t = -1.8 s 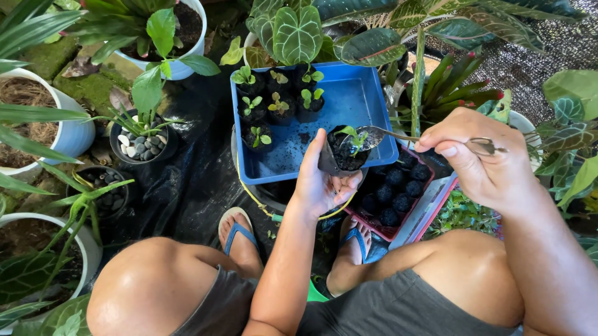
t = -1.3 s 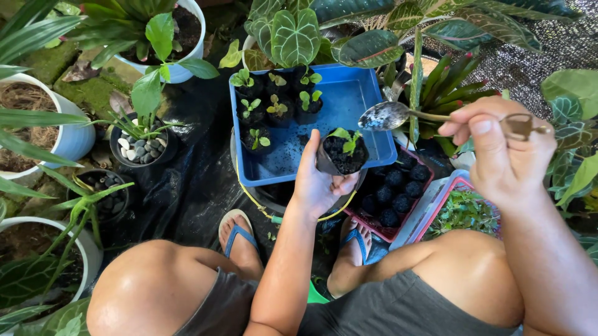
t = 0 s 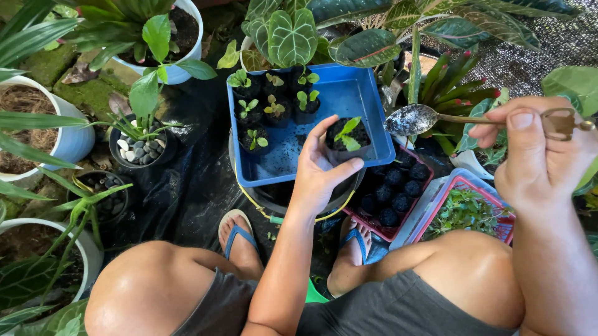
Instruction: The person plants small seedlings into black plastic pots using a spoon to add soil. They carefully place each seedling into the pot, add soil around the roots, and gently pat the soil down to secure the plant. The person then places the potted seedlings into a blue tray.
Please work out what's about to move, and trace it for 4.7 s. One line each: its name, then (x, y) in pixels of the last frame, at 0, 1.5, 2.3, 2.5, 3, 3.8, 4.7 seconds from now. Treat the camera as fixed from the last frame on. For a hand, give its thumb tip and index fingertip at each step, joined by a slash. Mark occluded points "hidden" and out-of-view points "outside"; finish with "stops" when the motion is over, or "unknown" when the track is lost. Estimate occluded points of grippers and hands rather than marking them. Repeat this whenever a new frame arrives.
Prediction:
small black plastic pot with green seedling: (348, 142) (350, 155) (346, 158) stops
metal spoon: (472, 120) (395, 157) (410, 161) (407, 168) (410, 161) (407, 147) (405, 150)
left hand: (358, 168)/(338, 118) (338, 142)/(353, 133) stops
right hand: (521, 113)/(506, 112) (409, 174)/(402, 162) (427, 182)/(420, 170) (421, 186)/(413, 177) (421, 182)/(417, 172) (426, 143)/(419, 145) (420, 150)/(415, 148)

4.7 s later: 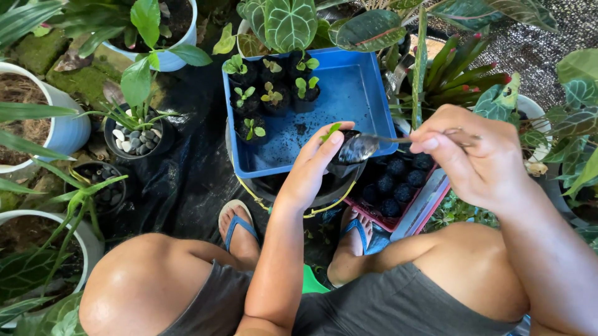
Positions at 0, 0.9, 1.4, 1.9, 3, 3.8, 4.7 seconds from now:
small black plastic pot with green seedling: (346, 153) (345, 155) (347, 155) (345, 150) (351, 142) (368, 149) (369, 150)
metal spoon: (405, 141) (431, 129) (410, 137) (420, 131) (469, 116) (432, 122) (427, 125)
left hand: (336, 136)/(351, 126) (337, 139)/(354, 128) (338, 141)/(353, 127) (321, 135)/(351, 120) (349, 154)/(351, 116) (373, 161)/(366, 119) (376, 164)/(366, 119)
right hand: (421, 141)/(415, 139) (457, 127)/(455, 127) (418, 140)/(421, 139) (435, 130)/(438, 126) (498, 107)/(500, 106) (451, 107)/(449, 107) (440, 111)/(439, 110)

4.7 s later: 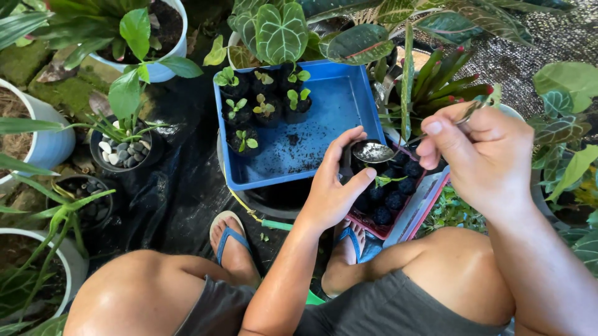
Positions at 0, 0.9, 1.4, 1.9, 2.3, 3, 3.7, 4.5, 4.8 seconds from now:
small black plastic pot with green seedling: (363, 162) (371, 165) (367, 163) (334, 150) (277, 128) (283, 135) (295, 136) (327, 155) (332, 156)
metal spoon: (420, 138) (429, 142) (473, 127) (457, 128) (324, 188) hidden hidden hidden hidden
left hand: (371, 176)/(360, 132) (377, 180)/(369, 133) (357, 169)/(362, 132) (311, 168)/(323, 131) (248, 137)/(262, 114) (245, 125)/(277, 122) (271, 137)/(277, 122) (316, 152)/(312, 136) (321, 153)/(316, 138)
right hand: (434, 125)/(432, 125) (442, 127)/(441, 137) (521, 103)/(509, 109) (501, 106)/(493, 110) (329, 192)/(331, 187) (313, 211)/(316, 197) (324, 213)/(323, 192) (351, 162)/(350, 149) (353, 153)/(355, 148)

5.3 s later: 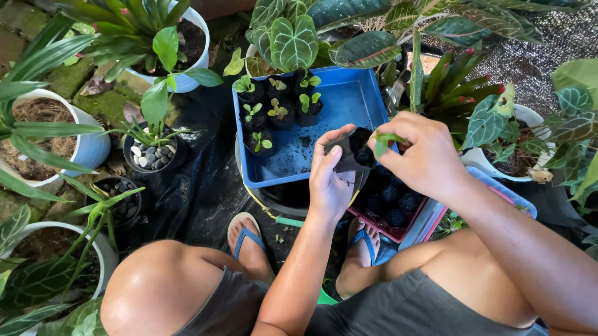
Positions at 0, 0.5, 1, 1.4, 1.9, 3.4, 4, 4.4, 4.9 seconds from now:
small black plastic pot with green seedling: (351, 150) (350, 148) (349, 148) (351, 149) (344, 144) (369, 152) (340, 159) (345, 149) (331, 152)
left hand: (337, 148)/(337, 134) (333, 146)/(336, 130) (332, 146)/(334, 131) (334, 148)/(335, 133) (323, 144)/(331, 131) (327, 144)/(333, 138) (314, 139)/(338, 133) (311, 142)/(336, 138) (306, 143)/(323, 138)
right hand: (377, 143)/(379, 137) (372, 146)/(373, 140) (371, 151)/(375, 135) (363, 147)/(382, 133) (367, 150)/(385, 126) (361, 179)/(368, 131) (350, 190)/(345, 124) (342, 175)/(348, 128) (358, 190)/(356, 126)

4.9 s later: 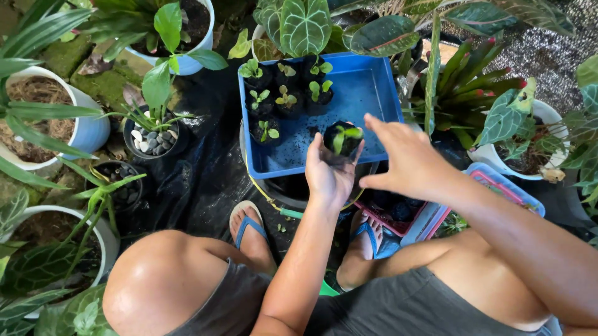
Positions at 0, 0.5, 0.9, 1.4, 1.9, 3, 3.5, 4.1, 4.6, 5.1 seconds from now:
small black plastic pot with green seedling: (340, 144) (357, 147) (393, 135) (344, 155) (361, 150) (399, 126) (357, 146) (353, 138) (329, 126) (326, 128)
left hand: (315, 133)/(333, 129) (326, 127)/(353, 128) (317, 131)/(357, 129) (319, 127)/(350, 128) (340, 126)/(358, 128) (323, 131)/(354, 131) (331, 137)/(351, 125) (328, 134)/(345, 118) (302, 119)/(316, 105) (299, 117)/(316, 105)
right hand: (366, 184)/(369, 118) (362, 182)/(361, 114) (369, 167)/(391, 102) (378, 184)/(373, 119) (358, 178)/(357, 127) (375, 157)/(397, 88) (386, 174)/(382, 125) (349, 172)/(326, 151) (332, 170)/(313, 159) (368, 152)/(356, 134)

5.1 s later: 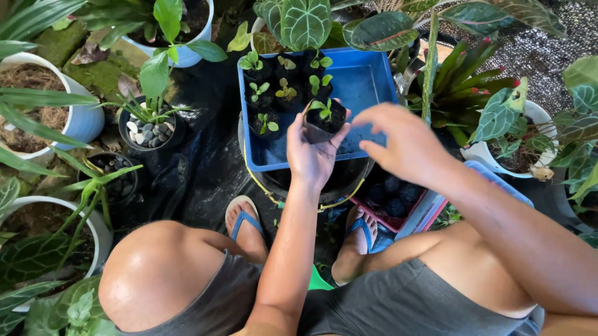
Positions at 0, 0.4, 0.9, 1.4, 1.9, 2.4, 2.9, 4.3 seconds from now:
small black plastic pot with green seedling: (323, 121) (355, 134) (348, 135) (359, 133) (363, 130) (356, 131) (343, 131) (364, 134)
left hand: (296, 111)/(313, 98) (325, 115)/(363, 115) (304, 116)/(345, 109) (330, 122)/(351, 114) (309, 122)/(349, 112) (322, 117)/(357, 118) (316, 123)/(341, 118) (330, 119)/(367, 121)
right hand: (366, 144)/(353, 127) (351, 167)/(352, 106) (349, 167)/(355, 99) (352, 168)/(359, 108) (355, 161)/(364, 90) (352, 158)/(361, 110) (358, 174)/(362, 102) (359, 160)/(363, 110)

